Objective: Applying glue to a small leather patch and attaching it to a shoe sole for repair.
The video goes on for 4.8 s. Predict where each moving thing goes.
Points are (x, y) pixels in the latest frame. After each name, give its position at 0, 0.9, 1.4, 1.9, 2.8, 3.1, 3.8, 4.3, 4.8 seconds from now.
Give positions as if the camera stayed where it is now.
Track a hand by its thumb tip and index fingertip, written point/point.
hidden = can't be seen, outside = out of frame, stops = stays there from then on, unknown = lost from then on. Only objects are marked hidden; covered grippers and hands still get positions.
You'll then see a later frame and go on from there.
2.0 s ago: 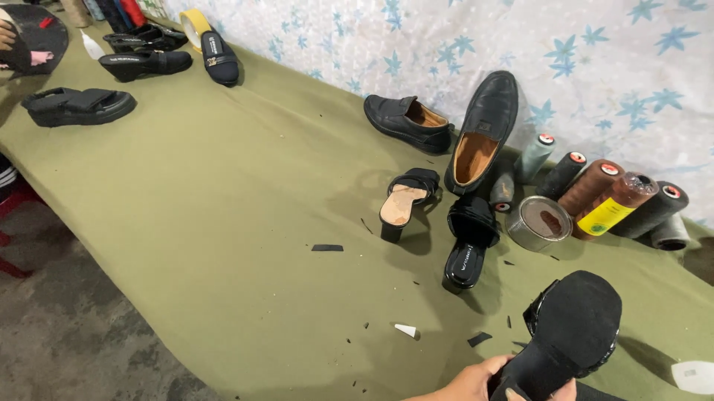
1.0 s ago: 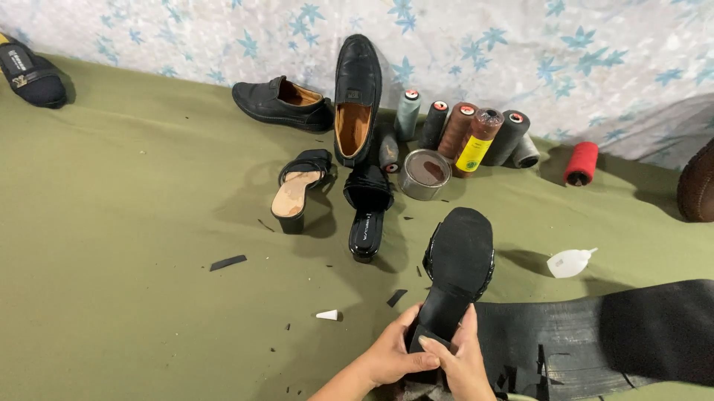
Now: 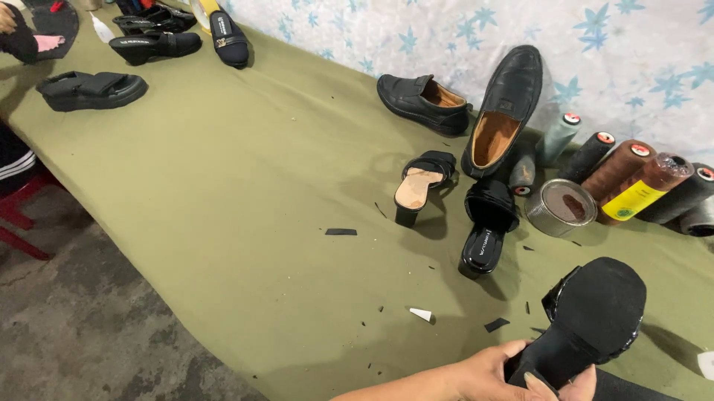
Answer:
black block-heel sandal: (580, 332) (565, 325) (570, 326) (562, 321) (562, 325) stops
right hand: (532, 354)/(563, 336) (540, 340)/(568, 371) unknown

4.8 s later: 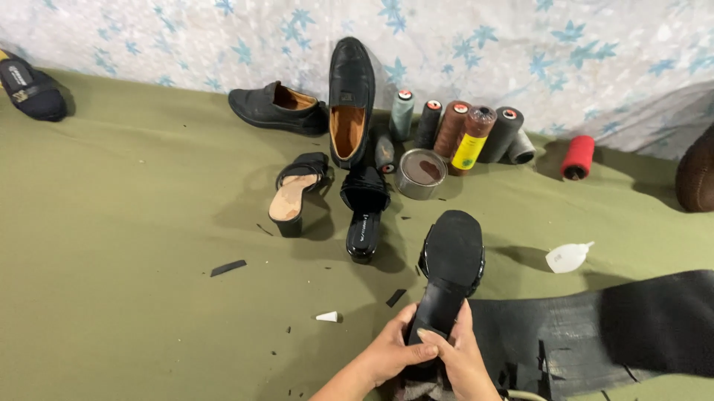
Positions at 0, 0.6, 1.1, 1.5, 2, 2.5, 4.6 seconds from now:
right hand: (423, 323)/(444, 288) (422, 324)/(444, 288) (429, 330)/(445, 290) (436, 314)/(451, 315) (432, 317)/(461, 297) (435, 315)/(447, 318) (416, 321)/(441, 286)

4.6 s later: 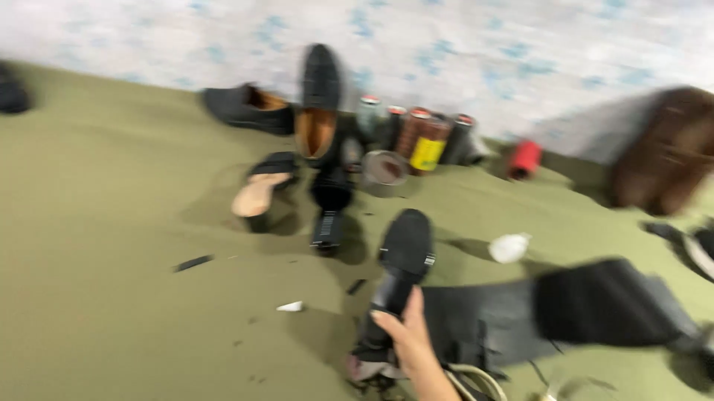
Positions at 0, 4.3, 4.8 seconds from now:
right hand: (377, 315)/(402, 283) (374, 325)/(400, 300) (384, 321)/(401, 309)

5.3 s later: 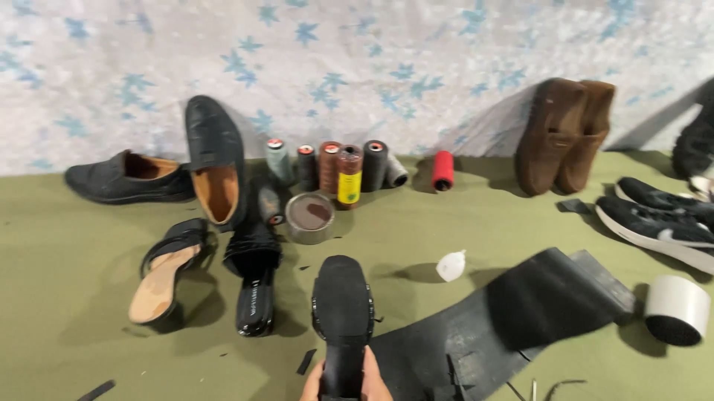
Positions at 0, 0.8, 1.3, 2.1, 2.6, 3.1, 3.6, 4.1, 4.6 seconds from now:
left hand: (336, 374)/(332, 355) (338, 364)/(338, 355) (332, 344)/(341, 342) (346, 398)/(341, 347) outside/(341, 350) outside/(338, 349) outside/(336, 350) outside/(341, 348) (340, 358)/(344, 346)
right hand: (363, 341)/(343, 349) (366, 340)/(348, 351) (332, 388)/(340, 338) (335, 382)/(347, 337) (337, 380)/(344, 338) (337, 381)/(348, 338) (339, 379)/(346, 337) (339, 381)/(350, 337) (339, 386)/(349, 341)

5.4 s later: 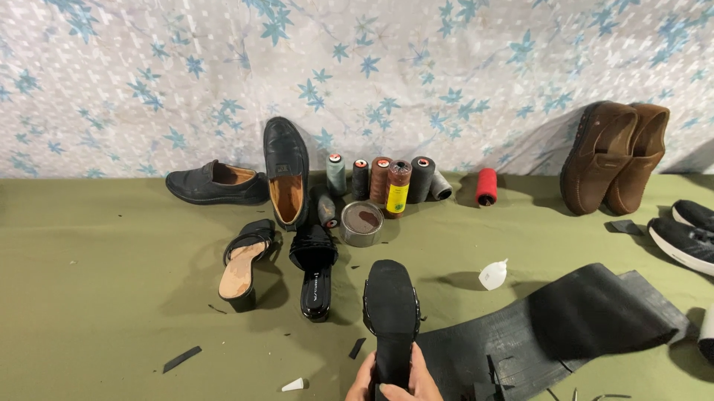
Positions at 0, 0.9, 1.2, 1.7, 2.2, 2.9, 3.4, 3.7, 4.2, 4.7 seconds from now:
black block-heel sandal: (393, 324) (383, 336) (384, 334) (386, 338) (374, 340) (392, 311) (423, 231) (421, 230) (423, 240) (423, 240)
left hand: (368, 367)/(384, 348) outside/(381, 350) outside/(383, 349) outside/(374, 358) (375, 388)/(373, 355) (393, 393)/(388, 352) (406, 385)/(390, 353) (404, 389)/(390, 355) (408, 395)/(394, 359) outside
right hand: (381, 375)/(393, 336) (400, 357)/(403, 340) (393, 363)/(391, 337) (395, 367)/(397, 337) (390, 374)/(381, 355) (413, 344)/(406, 327) (414, 261)/(427, 239) (406, 262)/(426, 240) (401, 282)/(425, 253) (409, 347)/(408, 343)

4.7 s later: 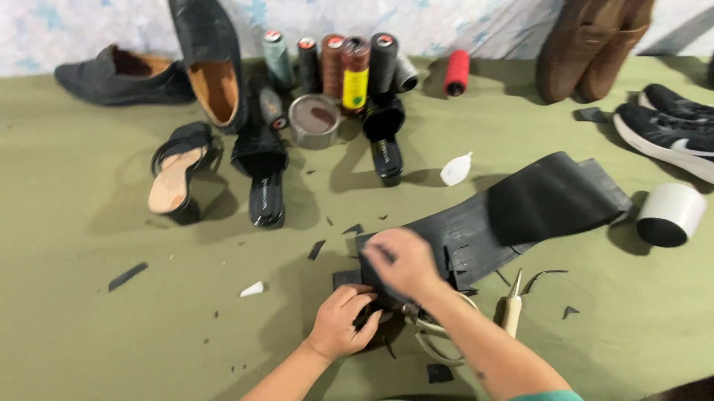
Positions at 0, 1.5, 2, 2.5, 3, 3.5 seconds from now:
right hand: (368, 248)/(368, 244) (475, 142)/(473, 139) (471, 150)/(469, 147) (470, 152)/(467, 149) (467, 156)/(465, 157) (464, 182)/(484, 162)

